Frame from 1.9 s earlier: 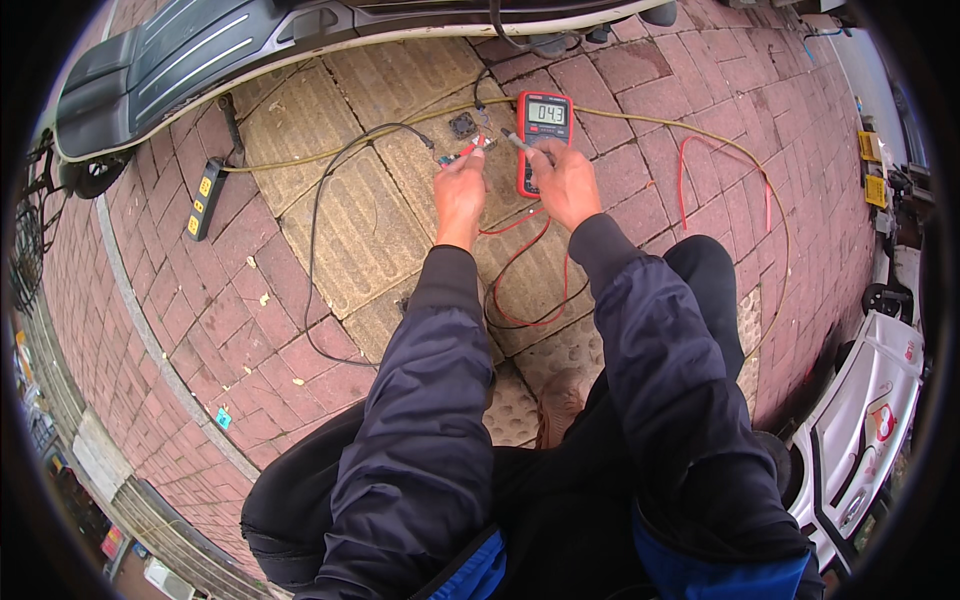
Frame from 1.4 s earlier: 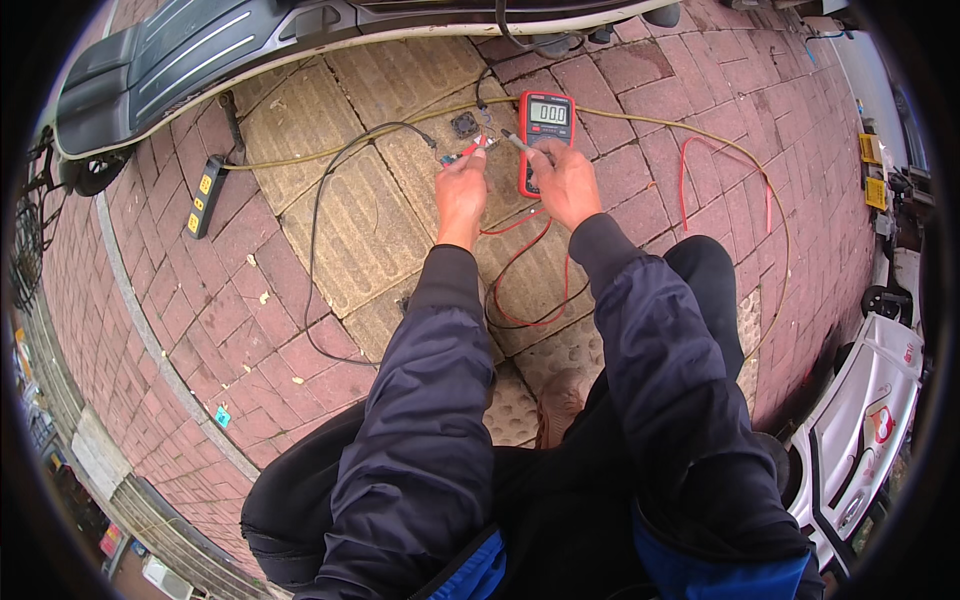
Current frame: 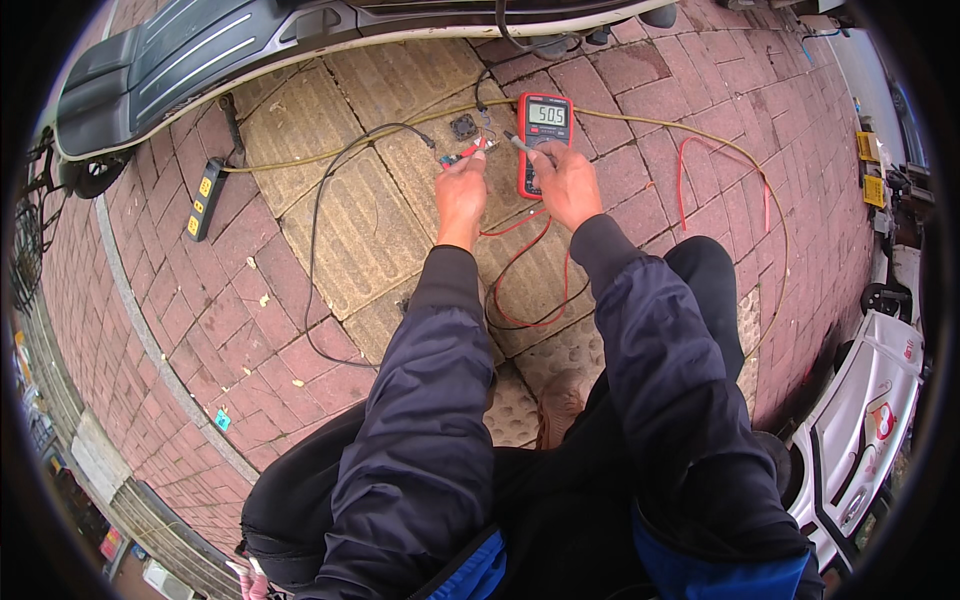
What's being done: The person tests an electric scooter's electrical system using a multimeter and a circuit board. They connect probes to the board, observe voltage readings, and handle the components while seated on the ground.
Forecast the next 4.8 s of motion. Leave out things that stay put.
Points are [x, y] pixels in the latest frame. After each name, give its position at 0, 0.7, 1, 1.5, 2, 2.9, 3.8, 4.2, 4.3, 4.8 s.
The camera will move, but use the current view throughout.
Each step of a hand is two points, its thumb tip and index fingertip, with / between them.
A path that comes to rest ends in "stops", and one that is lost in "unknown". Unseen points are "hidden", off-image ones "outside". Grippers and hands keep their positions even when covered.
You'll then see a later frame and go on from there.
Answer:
red test probe: [470, 151] [468, 151] [470, 151] [469, 151] [469, 151] [469, 152] [550, 154] [662, 162] [658, 161] [647, 170]
grey-black test probe: [521, 144] [521, 144] [521, 143] [521, 144] [521, 144] [521, 145] [576, 157] [671, 178] [671, 169] [655, 171]
left hand: [479, 154]/[485, 161] [479, 153]/[485, 159] [479, 154]/[484, 161] [479, 153]/[485, 161] [478, 154]/[484, 163] [479, 153]/[484, 159] [551, 163]/[562, 178] [658, 175]/[667, 192] [671, 178]/[674, 190] [668, 183]/[667, 188]
right hand: [534, 154]/[535, 158] [534, 154]/[534, 159] [534, 154]/[535, 158] [534, 154]/[534, 158] [534, 155]/[535, 159] [534, 156]/[535, 161] [582, 169]/[581, 166] [651, 206]/[651, 193] [654, 204]/[655, 192] [645, 203]/[647, 194]

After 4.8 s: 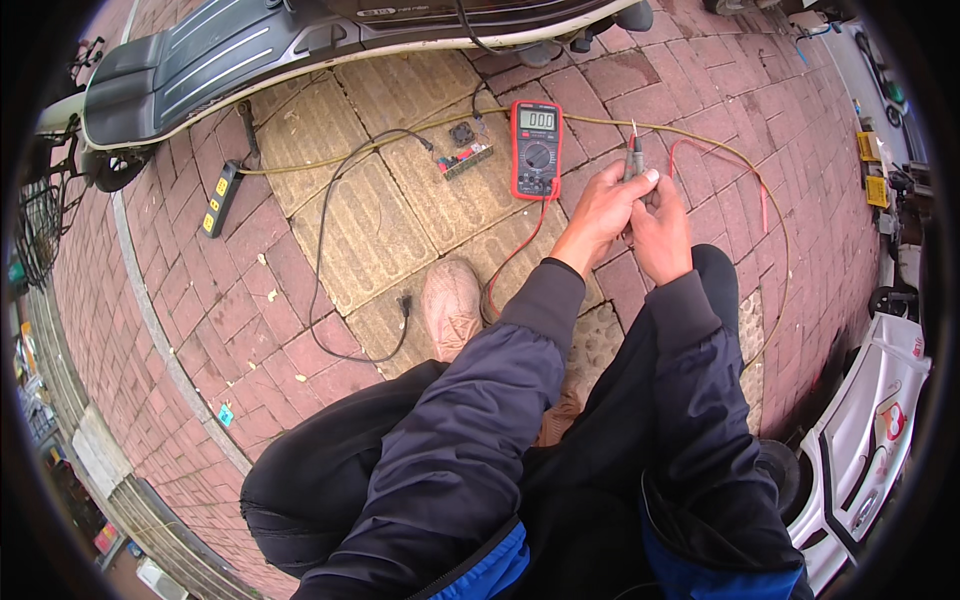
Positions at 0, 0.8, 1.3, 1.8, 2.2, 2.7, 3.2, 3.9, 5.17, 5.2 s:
red test probe: [630, 163] [532, 213] [526, 208] [526, 205] [526, 205] [521, 202] [526, 200] [542, 186] [558, 166] [559, 164]
grey-black test probe: [639, 165] [539, 213] [530, 209] [530, 206] [530, 206] [526, 203] [531, 201] [549, 189] [564, 168] [568, 170]
black charging plug with cable: hidden hidden hidden hidden hidden hidden hidden hidden [398, 22] outside
left hand: [651, 175]/[651, 180] [551, 219]/[554, 228] [543, 213]/[547, 227] [546, 210]/[548, 224] [545, 208]/[549, 224] [542, 206]/[545, 221] [544, 206]/[548, 220] [562, 192]/[564, 210] [582, 167]/[589, 185] [587, 169]/[591, 187]
right hand: [630, 197]/[633, 189] [545, 157]/[560, 164] [535, 162]/[555, 166] [538, 166]/[555, 162] [538, 165]/[551, 168] [557, 171]/[558, 186] [564, 177]/[563, 182] unknown

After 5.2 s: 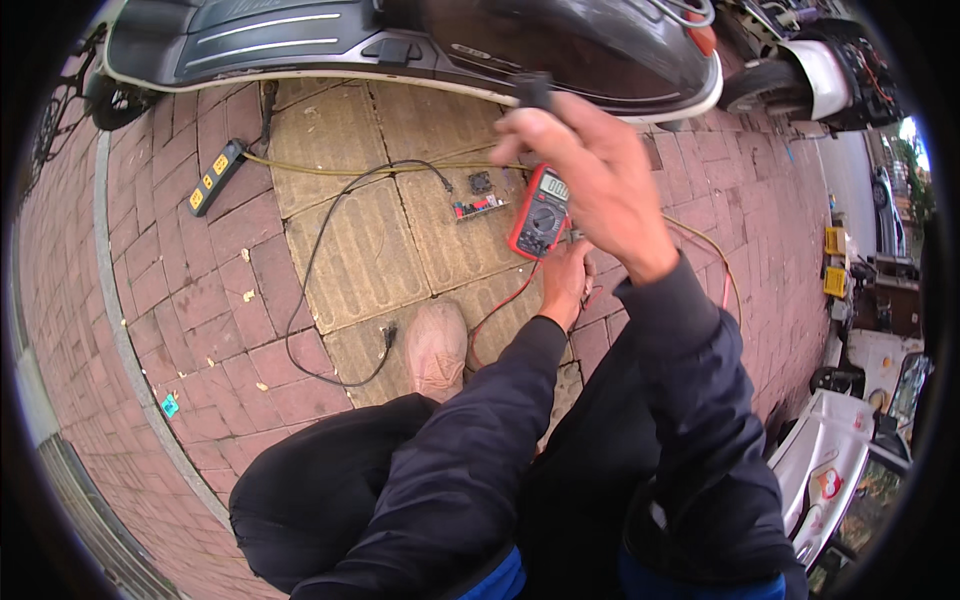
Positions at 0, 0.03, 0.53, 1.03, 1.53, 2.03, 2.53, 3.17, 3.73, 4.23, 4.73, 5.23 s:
red test probe: [569, 237] [571, 236] [589, 250] [557, 279] [548, 296] [548, 296] [548, 296] hidden hidden hidden hidden hidden
grey-black test probe: [574, 240] [577, 243] [595, 276] [567, 291] [542, 302] [542, 302] [542, 302] hidden hidden hidden hidden hidden
charger circuit board with small fan: [478, 207] [478, 207] [478, 207] [478, 207] [478, 207] [483, 202] [498, 193] [645, 280] [630, 251] [634, 243] [613, 229] [597, 229]
black charging plug with cable: [534, 93] [574, 81] [689, 204] [602, 270] [593, 272] [589, 275] [576, 262] [556, 327] stops
left hand: [586, 240]/[588, 257] [589, 243]/[590, 259] [599, 249]/[607, 265] [568, 284]/[559, 297] [442, 195]/[439, 202] [460, 186]/[460, 189] [472, 161]/[468, 164] [546, 206]/[539, 209] [562, 208]/[545, 173] [555, 249]/[551, 170] [528, 234]/[533, 151] [518, 241]/[544, 163]
right hand: [519, 93]/[512, 111] [556, 89]/[534, 100] [662, 215]/[660, 212] [594, 286]/[604, 277] [587, 286]/[596, 276] [582, 287]/[592, 275] [566, 277]/[573, 262] [652, 290]/[564, 221] [622, 259]/[580, 210] [627, 273]/[611, 200] [586, 269]/[586, 206] [577, 266]/[590, 204]

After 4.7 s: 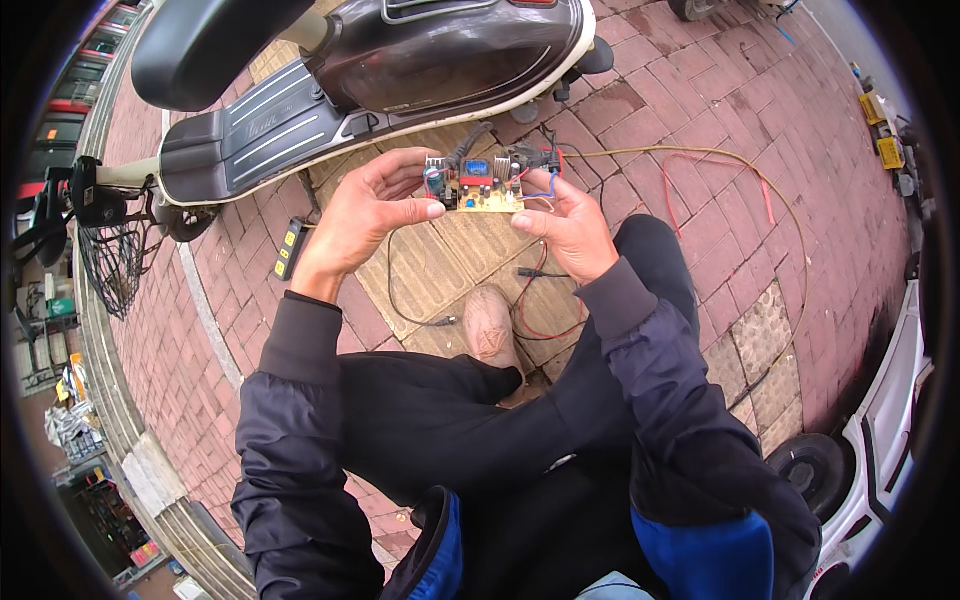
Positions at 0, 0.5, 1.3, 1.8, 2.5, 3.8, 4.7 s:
charger circuit board with small fan: [475, 184] [482, 187] [484, 186] [473, 194] [470, 205] [463, 186] [466, 184]
left hand: [440, 211]/[438, 157] [449, 218]/[449, 161] [459, 215]/[450, 158] [466, 226]/[450, 172] [460, 233]/[453, 179] [451, 217]/[439, 159] [456, 216]/[439, 158]
right hand: [513, 218]/[510, 173] [520, 219]/[524, 169] [520, 219]/[524, 174] [511, 224]/[513, 178] [521, 211]/[516, 191] [522, 209]/[520, 194] [525, 200]/[519, 192]

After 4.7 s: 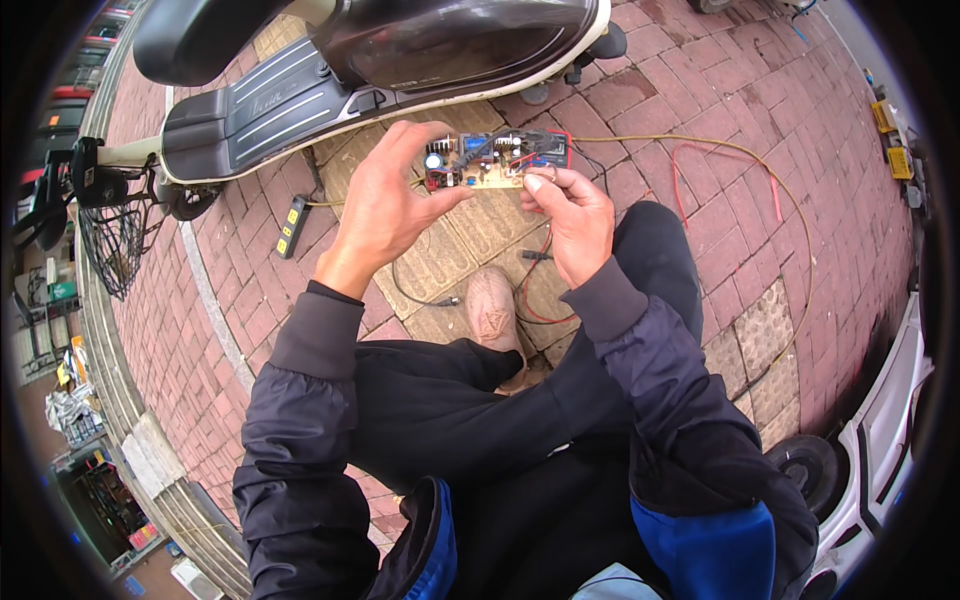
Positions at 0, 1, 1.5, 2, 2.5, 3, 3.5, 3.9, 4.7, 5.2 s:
charger circuit board with small fan: [474, 162] [472, 159] [470, 160] [464, 150] [463, 147] [462, 145] [462, 145] [463, 148] [475, 156] [476, 155]
left hand: [462, 194]/[447, 135] [461, 191]/[445, 130] [461, 191]/[443, 132] [455, 180]/[437, 121] [454, 178]/[432, 121] [454, 177]/[426, 122] [456, 178]/[426, 126] [456, 181]/[430, 127] [468, 188]/[447, 128] [467, 185]/[444, 126]
right hand: [534, 181]/[527, 172] [524, 197]/[523, 177] [524, 199]/[520, 178] [529, 194]/[530, 178] [510, 222]/[511, 177] [505, 224]/[505, 172] [508, 222]/[507, 178] [540, 189]/[545, 158] [536, 189]/[536, 163] [535, 203]/[524, 177]

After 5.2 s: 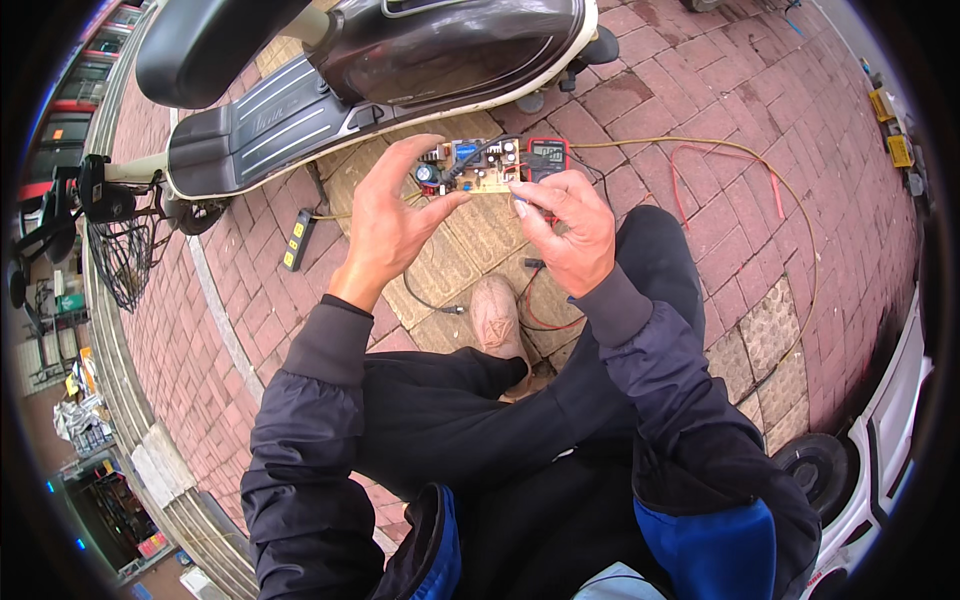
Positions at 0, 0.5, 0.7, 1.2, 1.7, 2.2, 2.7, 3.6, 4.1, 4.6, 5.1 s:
charger circuit board with small fan: [470, 167] [470, 178] [471, 180] [467, 181] [469, 182] [469, 184] [471, 187] [475, 196] [476, 201] [468, 190] [460, 170]
left hand: [462, 196]/[437, 139] [459, 205]/[442, 146] [457, 206]/[439, 154] [456, 207]/[444, 150] [458, 206]/[446, 147] [459, 207]/[446, 153] [461, 212]/[449, 155] [465, 224]/[449, 169] [464, 227]/[451, 172] [460, 219]/[443, 166] [453, 199]/[431, 147]
right hand: [530, 212]/[517, 186] [519, 224]/[513, 201] [516, 227]/[511, 204] [512, 232]/[504, 212] [511, 233]/[508, 211] [526, 211]/[522, 195] [531, 200]/[524, 190] [532, 198]/[524, 190] [526, 206]/[521, 192] stops

